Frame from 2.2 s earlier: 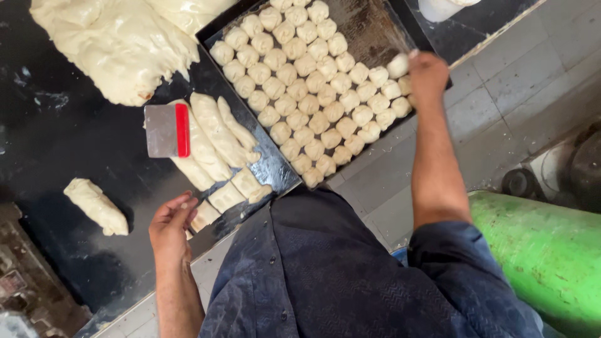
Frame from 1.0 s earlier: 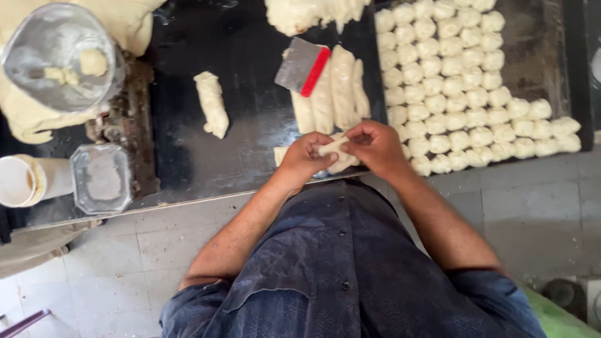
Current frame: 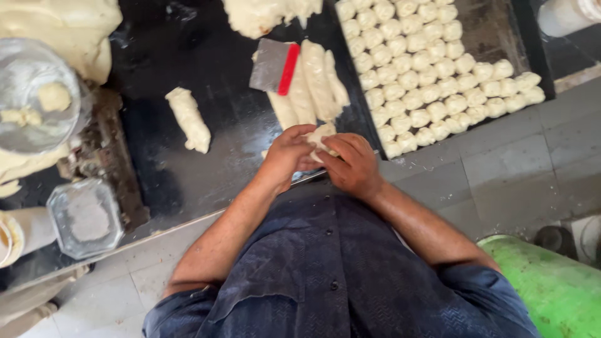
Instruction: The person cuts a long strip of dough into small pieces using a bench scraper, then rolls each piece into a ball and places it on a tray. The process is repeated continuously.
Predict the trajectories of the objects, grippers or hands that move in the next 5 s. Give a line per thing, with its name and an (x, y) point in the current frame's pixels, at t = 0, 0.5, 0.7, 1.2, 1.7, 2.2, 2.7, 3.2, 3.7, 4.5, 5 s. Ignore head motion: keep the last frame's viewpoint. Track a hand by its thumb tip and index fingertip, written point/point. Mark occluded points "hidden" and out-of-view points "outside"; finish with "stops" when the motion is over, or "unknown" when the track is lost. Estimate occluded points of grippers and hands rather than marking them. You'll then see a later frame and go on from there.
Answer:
small dough piece: (321, 141) (501, 80) (572, 69) (506, 62) stops
small dough piece: (272, 164) (272, 164) (272, 164) (277, 158) (274, 150) (282, 148) (287, 145) (294, 152) (300, 145) (296, 144) (318, 138)
left hand: (308, 146)/(315, 132) (283, 146)/(286, 138) (267, 154)/(269, 149) (276, 165)/(265, 157) (274, 155)/(267, 139) (283, 153)/(279, 142) (287, 150)/(283, 138) (295, 153)/(300, 139) (302, 154)/(292, 122) (293, 163)/(285, 131) (307, 148)/(310, 133)
right hand: (321, 155)/(318, 146) (499, 100)/(519, 89) (583, 69)/(589, 74) (387, 125)/(388, 122) (345, 142)/(342, 139) (322, 127)/(320, 125) (312, 154)/(309, 141) (297, 177)/(297, 154) (311, 147)/(311, 135) (311, 134)/(309, 135) (318, 154)/(316, 142)

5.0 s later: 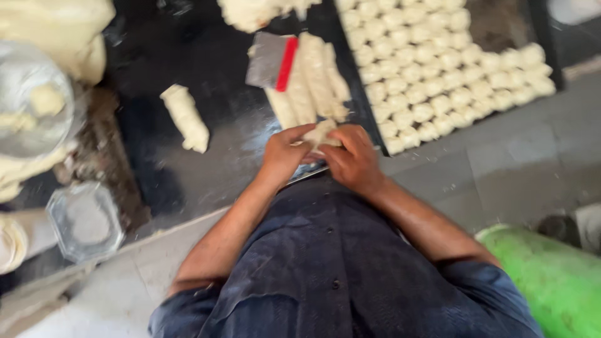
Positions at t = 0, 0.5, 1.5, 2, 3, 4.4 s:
small dough piece: (321, 136) (487, 57) (485, 45) stops
small dough piece: (304, 140) (304, 140) (295, 139) (302, 143) (320, 133) (505, 47)
left hand: (310, 145)/(313, 130) (270, 138)/(272, 132) (278, 146)/(273, 135) (296, 142)/(297, 133) (311, 148)/(320, 131) (301, 146)/(290, 132)
right hand: (321, 153)/(319, 141) (506, 64)/(525, 49) (298, 143)/(300, 131) (301, 144)/(301, 134) (324, 141)/(325, 129) (312, 141)/(316, 135)

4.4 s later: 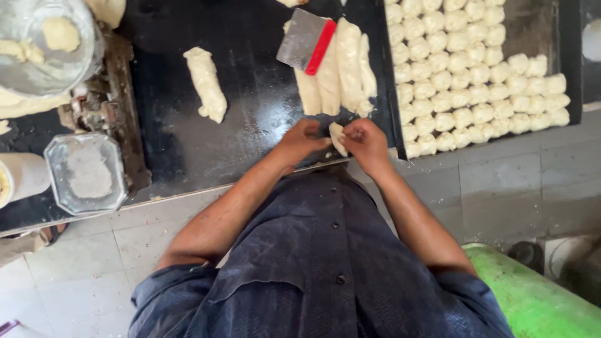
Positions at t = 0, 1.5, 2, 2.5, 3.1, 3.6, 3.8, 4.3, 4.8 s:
bench scraper with red handle: (306, 41) (306, 41) (306, 41) (306, 41) (334, 45) (298, 74) stops
small dough piece: (338, 138) (359, 133) outside (543, 87) stops
long dough strip: (308, 90) (308, 90) (308, 90) (308, 90) (308, 90) (268, 110) (291, 130) (322, 155) (327, 146)
left hand: (328, 141)/(318, 125) (348, 147)/(361, 141) (301, 143)/(301, 137) (296, 142)/(297, 134) (224, 184)/(224, 178) (268, 127)/(253, 110) (288, 150)/(288, 134) (290, 174)/(287, 169) (280, 167)/(282, 155)
right hand: (340, 138)/(346, 133) (364, 147)/(373, 124) outside (389, 70)/(396, 62) (335, 29)/(345, 23) (248, 109)/(251, 93) (279, 148)/(278, 105) (362, 160)/(360, 148) (322, 178)/(309, 159)

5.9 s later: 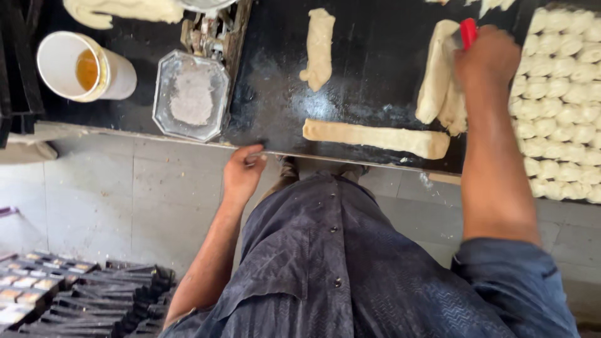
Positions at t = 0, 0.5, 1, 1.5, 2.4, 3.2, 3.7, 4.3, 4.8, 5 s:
bench scraper with red handle: (464, 36) (383, 126) (420, 133) (375, 54) stops
small dough piece: hidden (316, 124) (296, 125) (293, 118) (387, 135) (423, 137) (430, 139) (421, 140) (455, 151) (469, 148)
left hand: (262, 157)/(258, 148) (280, 145)/(276, 135) (290, 131)/(284, 122) (288, 125)/(281, 119) (387, 140)/(388, 125) (411, 145)/(420, 129) (430, 148)/(435, 117) (409, 154)/(419, 135) (434, 145)/(443, 136) (432, 151)/(452, 146)
right hand: (449, 61)/(481, 43) (384, 130)/(399, 115) (416, 141)/(432, 127) (453, 95)/(456, 90) (436, 131)/(435, 135) (433, 141)/(450, 139) (427, 144)/(430, 130) (458, 133)/(463, 128) (446, 165)/(454, 155) (455, 156)/(478, 142)

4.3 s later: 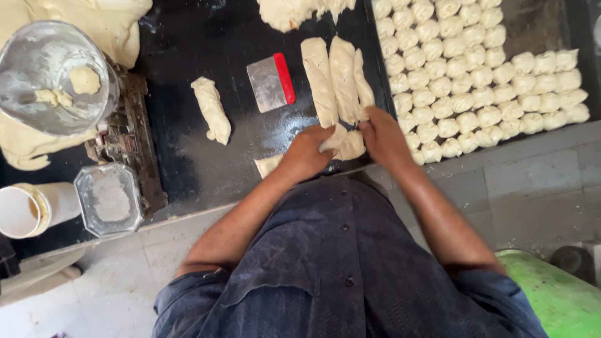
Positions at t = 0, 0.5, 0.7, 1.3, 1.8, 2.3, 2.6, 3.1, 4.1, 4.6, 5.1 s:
small dough piece: (333, 139) (355, 139) (366, 130) (543, 49) (500, 52) stops
small dough piece: (268, 166) (268, 166) (268, 166) (268, 161) (268, 158) (297, 140) (318, 142) (321, 136) outside (559, 46) (523, 53)
left hand: (335, 154)/(336, 133) (349, 137)/(356, 124) (353, 141)/(369, 129) (290, 142)/(290, 134) (266, 164)/(257, 155) (295, 138)/(293, 129) (322, 141)/(322, 132) (320, 143)/(315, 110) (289, 142)/(289, 136) (280, 142)/(280, 136) (296, 158)/(294, 142)
right hand: (361, 117)/(368, 109) (359, 153)/(356, 143) (369, 140)/(379, 119) (567, 42)/(567, 43) (375, 112)/(377, 111) (347, 119)/(346, 117) (328, 140)/(331, 132) (332, 138)/(331, 125) outside (461, 78)/(453, 78) (308, 156)/(307, 148)

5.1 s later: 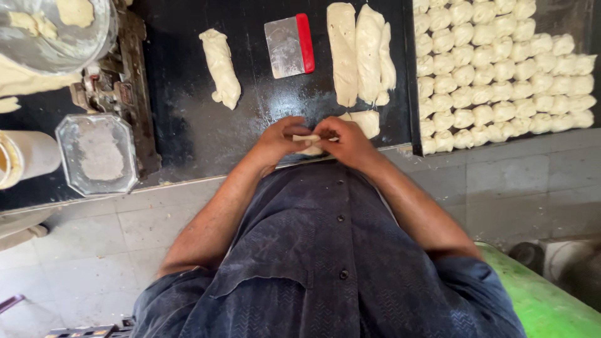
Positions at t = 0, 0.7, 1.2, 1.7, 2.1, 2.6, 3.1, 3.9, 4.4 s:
small dough piece: (307, 143) (332, 127) (348, 131) (363, 140) (444, 132) outside outside stops
small dough piece: (365, 123) (365, 123) (365, 123) (365, 123) (365, 123) (365, 123) (359, 129) (325, 138) (339, 134)
left hand: (304, 141)/(303, 124) (326, 132)/(329, 118) (335, 132)/(345, 116) (347, 133)/(352, 122) (366, 137)/(383, 128) (282, 132)/(282, 126) (310, 120)/(311, 113) (324, 134)/(326, 123) (339, 142)/(338, 105)
right hand: (319, 141)/(319, 132) (347, 136)/(349, 117) (345, 143)/(345, 140) (349, 157)/(361, 135) (388, 138)/(401, 116) outside (352, 124)/(352, 117) (332, 149)/(335, 137) (346, 133)/(346, 121)

